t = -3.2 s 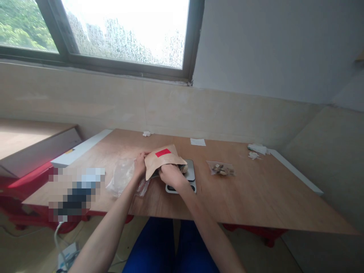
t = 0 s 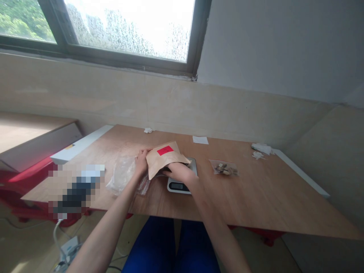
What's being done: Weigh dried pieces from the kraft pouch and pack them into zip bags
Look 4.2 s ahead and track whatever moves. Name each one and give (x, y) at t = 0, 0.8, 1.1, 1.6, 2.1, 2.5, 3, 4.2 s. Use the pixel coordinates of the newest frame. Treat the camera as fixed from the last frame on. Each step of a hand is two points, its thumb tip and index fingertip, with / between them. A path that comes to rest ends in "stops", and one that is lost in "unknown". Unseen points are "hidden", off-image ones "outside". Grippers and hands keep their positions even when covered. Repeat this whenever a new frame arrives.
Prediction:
kraft paper pouch with red label: (165, 158) (165, 156) (165, 146) (161, 137) stops
clear zip bag with red seal: (144, 184) (144, 184) (144, 184) (144, 184) (144, 184) (144, 184) (144, 184) (158, 173)
large dark curled dried piece: hidden (180, 162) (198, 165) (192, 173) stops
small dark dried piece: hidden (180, 157) (204, 160) (191, 167) (198, 160) (196, 161) (192, 163) (192, 163)
left hand: (149, 156)/(152, 151) (148, 156)/(152, 150) (153, 155)/(152, 151) (152, 151)/(150, 154) (152, 151)/(150, 154) (152, 151)/(151, 154) (152, 151)/(151, 153) (160, 182)/(158, 180)

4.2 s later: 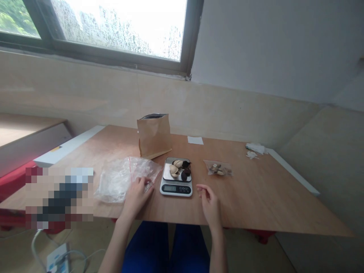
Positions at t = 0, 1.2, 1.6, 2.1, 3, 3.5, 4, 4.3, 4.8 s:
clear zip bag with red seal: (148, 176) (156, 183) (162, 180) (154, 174) (161, 181) (160, 181) (163, 180) (163, 183) (158, 179)
large dark curled dried piece: (185, 174) (185, 174) (185, 174) (185, 174) (183, 173) (185, 177) (171, 177) (165, 181) (155, 186)
left hand: (153, 184)/(151, 183) (169, 194)/(166, 198) (148, 184)/(142, 189) (150, 168)/(147, 173) (159, 174)/(156, 179) (158, 174)/(154, 179) (159, 176)/(156, 180) (157, 176)/(156, 180) (151, 175)/(151, 178)
right hand: (203, 188)/(197, 188) (169, 188)/(168, 190) (182, 186)/(182, 191) (194, 176)/(193, 171) (188, 173)/(185, 168) (189, 177)/(184, 175) (180, 172)/(177, 171) (177, 167)/(172, 166) (187, 168)/(187, 160)

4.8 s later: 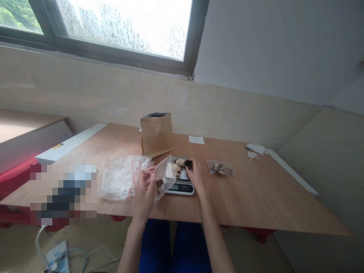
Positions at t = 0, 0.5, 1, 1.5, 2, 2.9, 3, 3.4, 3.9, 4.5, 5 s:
clear zip bag with red seal: (163, 177) (163, 179) (162, 176) (162, 176) (164, 178) (162, 178) (162, 178) (163, 178) (164, 182) (164, 175) (177, 196)
large dark curled dried piece: (159, 184) (161, 185) (158, 188) (158, 187) (158, 187) (158, 186) (157, 186) hidden hidden hidden (186, 209)
small dark dried piece: (188, 165) (173, 167) hidden hidden hidden hidden hidden hidden hidden hidden hidden
pale dried pieces: (176, 168) (177, 168) (177, 168) (179, 169) (169, 170) (161, 177) (160, 177) hidden hidden hidden (172, 198)
pale dried piece with dark edge: (180, 162) (180, 162) (180, 162) (180, 162) (180, 162) (179, 162) (179, 163) (166, 173) (164, 181) hidden hidden
left hand: (155, 173)/(154, 176) (156, 173)/(156, 176) (151, 173)/(152, 174) (151, 173)/(152, 174) (159, 174)/(159, 175) (150, 173)/(152, 172) (149, 172)/(152, 171) (153, 172)/(155, 170) (156, 172)/(157, 172) (159, 174)/(160, 176) (161, 176)/(158, 167)
right hand: (188, 167)/(188, 160) (173, 175)/(178, 157) (177, 172)/(175, 163) (176, 170)/(176, 166) (165, 170)/(164, 171) (181, 165)/(175, 161) (181, 165)/(177, 161) (166, 175)/(167, 170) (168, 175)/(158, 174) (163, 191)/(166, 174) (189, 184)/(182, 183)

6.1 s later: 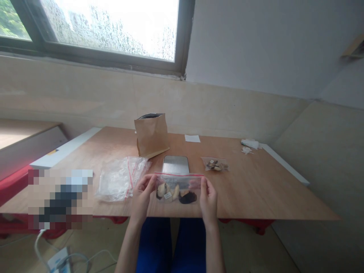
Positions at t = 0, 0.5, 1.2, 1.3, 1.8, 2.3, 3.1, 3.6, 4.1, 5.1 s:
left hand: (156, 177)/(159, 179) (155, 176)/(157, 178) (158, 176)/(160, 179) (159, 176)/(160, 180) (158, 177)/(158, 181) (163, 180)/(163, 184) (164, 183)/(165, 185) (164, 184)/(164, 184) (172, 186)/(174, 188) (173, 185)/(173, 186)
right hand: (203, 177)/(194, 182) (202, 177)/(194, 181) (197, 178)/(193, 182) (197, 178)/(193, 182) (197, 179)/(193, 183) (191, 180)/(189, 181) (185, 182)/(183, 185) (185, 183)/(184, 184) (182, 186)/(181, 186) (176, 184)/(177, 185)

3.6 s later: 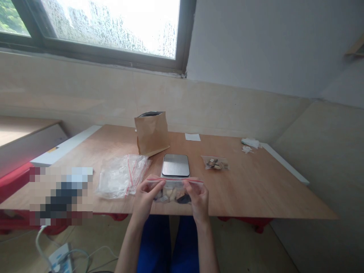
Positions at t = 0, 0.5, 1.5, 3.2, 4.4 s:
clear zip bag with red seal: (175, 190) (176, 192) (174, 190) (185, 190) (221, 173)
large dark curled dried piece: (184, 199) hidden hidden (198, 197) (228, 178)
pale dried pieces: hidden hidden hidden (187, 195) (219, 174)
pale dried piece with dark edge: hidden hidden hidden (176, 194) (212, 171)
left hand: (165, 182)/(164, 182) (172, 184)/(174, 186) (174, 183)/(174, 184) (157, 174)/(170, 182) (146, 124)/(147, 125)
right hand: (185, 181)/(184, 182) (183, 184)/(182, 184) (177, 182)/(177, 183) (214, 174)/(202, 183) (199, 187)/(200, 179)

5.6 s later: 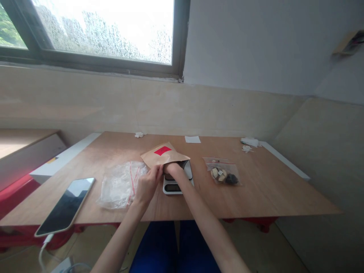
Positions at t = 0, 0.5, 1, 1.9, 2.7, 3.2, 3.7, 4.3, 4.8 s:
left hand: (161, 169)/(160, 170) (162, 167)/(161, 160) (160, 164)/(162, 159) (147, 157)/(148, 152) (153, 164)/(155, 160) (154, 168)/(156, 163) (155, 168)/(158, 162) (155, 166)/(157, 161) (151, 164)/(153, 159)

